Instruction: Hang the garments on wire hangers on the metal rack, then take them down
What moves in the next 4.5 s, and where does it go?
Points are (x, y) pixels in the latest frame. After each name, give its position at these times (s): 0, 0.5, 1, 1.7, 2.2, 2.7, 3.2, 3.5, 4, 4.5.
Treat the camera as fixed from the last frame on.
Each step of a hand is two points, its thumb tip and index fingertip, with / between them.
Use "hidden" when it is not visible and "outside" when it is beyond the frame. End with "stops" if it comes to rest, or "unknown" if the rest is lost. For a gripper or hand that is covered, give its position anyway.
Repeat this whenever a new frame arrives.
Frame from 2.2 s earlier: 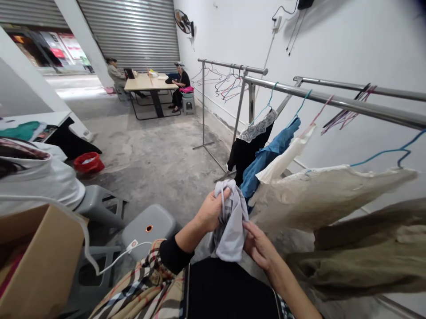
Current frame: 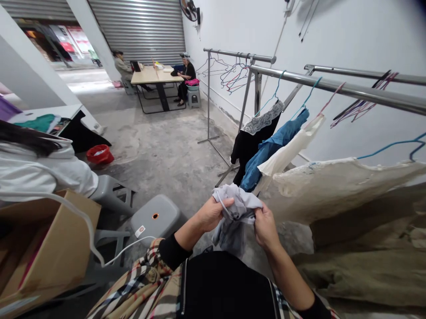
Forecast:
light gray garment: (236, 211) (243, 205) (241, 208) (225, 207) (228, 220) (231, 214) (239, 209) (247, 210) (258, 220) (275, 235)
left hand: (235, 199)/(237, 193) (233, 215)/(236, 197) (230, 201)/(230, 200) (215, 186)/(219, 188) (226, 203)/(234, 210) (222, 211)/(230, 209) unknown
right hand: (251, 201)/(247, 197) (272, 187)/(262, 187) unknown

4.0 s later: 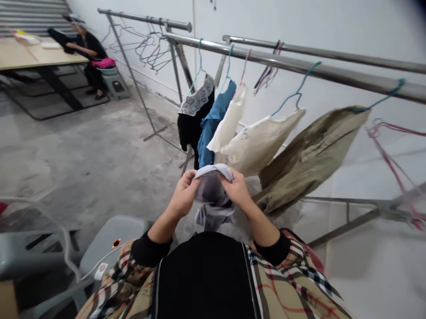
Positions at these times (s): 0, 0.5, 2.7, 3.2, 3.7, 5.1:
light gray garment: (214, 195) (228, 201) (237, 200) (221, 198) (213, 186) (223, 191)
left hand: (206, 178)/(204, 177) (227, 179)/(227, 178) (239, 180)/(236, 183) (227, 172)/(230, 177) (215, 163)/(215, 165) (224, 177)/(228, 174)
right hand: (217, 174)/(215, 170) (279, 181)/(278, 171) outside unknown

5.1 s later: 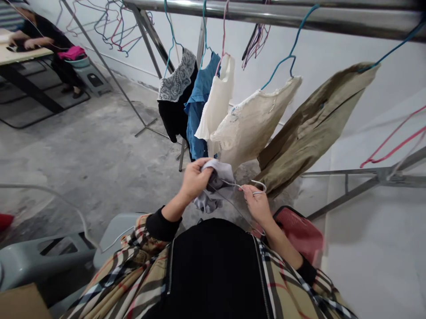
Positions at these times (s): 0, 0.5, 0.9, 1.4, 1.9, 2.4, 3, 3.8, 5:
light gray garment: (214, 182) (218, 187) (221, 204) (218, 206) (218, 191) (225, 191) (221, 188) (202, 190) (216, 180)
white wire hanger: (236, 191) (264, 197) (265, 202) (273, 210) (251, 201) (262, 199) (267, 188) (240, 176) (219, 156)
left hand: (214, 166)/(218, 163) (221, 214)/(232, 199) (215, 192)/(221, 195) (212, 185)/(210, 191) (208, 169)/(215, 166) (209, 175)/(221, 170) (199, 174)/(198, 169) (205, 172)/(209, 168) (195, 169)/(196, 165)
right hand: (245, 185)/(238, 191) (263, 190)/(254, 197) (270, 196)/(263, 206) (279, 204)/(275, 216) (261, 195)/(255, 203) (262, 190)/(260, 201) (262, 179)/(258, 191) (263, 179)/(259, 182) (255, 171)/(254, 173)

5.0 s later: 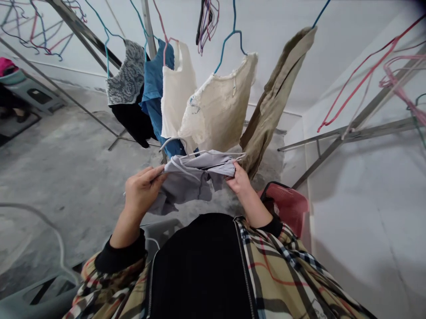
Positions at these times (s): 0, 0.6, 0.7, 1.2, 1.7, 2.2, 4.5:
light gray garment: (193, 177) (197, 178) (197, 179) (197, 181) (195, 172) (195, 173) (203, 203)
white wire hanger: (190, 152) (173, 162) (172, 164) (172, 177) (149, 155) (162, 153) (180, 236)
left hand: (165, 173)/(166, 168) (162, 181)/(163, 178) (161, 183)/(163, 181) (160, 194)/(162, 191) (152, 179)/(155, 180) (154, 171)/(157, 173) (206, 177)/(208, 173)
right hand: (231, 158)/(230, 161) (239, 156)/(240, 159) (240, 155)/(240, 159) (240, 152)/(240, 155) (218, 191)/(218, 188) (236, 163)/(230, 165) (233, 202)/(229, 199)

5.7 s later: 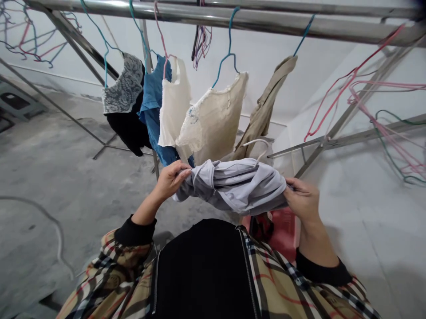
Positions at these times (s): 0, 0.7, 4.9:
light gray garment: (236, 184) (258, 191) (288, 114)
white wire hanger: (256, 152) (327, 176) hidden
left hand: (190, 170)/(192, 172) (202, 149)/(203, 141) (252, 232)/(250, 232)
right hand: (279, 183)/(275, 181) (325, 207)/(323, 206) (264, 223)/(263, 222)

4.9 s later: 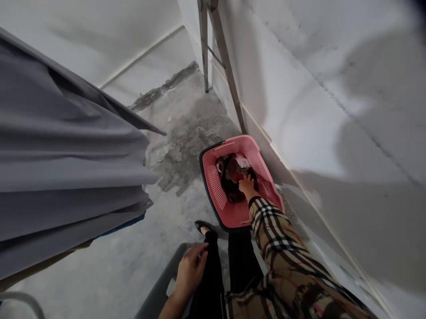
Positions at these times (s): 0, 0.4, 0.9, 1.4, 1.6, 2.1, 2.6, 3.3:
red and black patterned garment: (233, 177) (236, 178) (212, 218) (169, 274) (125, 275) outside hidden outside
left hand: (205, 251)/(209, 244) (204, 250)/(207, 242) (202, 219)/(214, 220) (151, 259)/(168, 237) outside/(120, 271) outside unknown
right hand: (239, 184)/(239, 181) (224, 188)/(225, 186) (208, 300)/(192, 278) outside (154, 312)/(167, 288) unknown

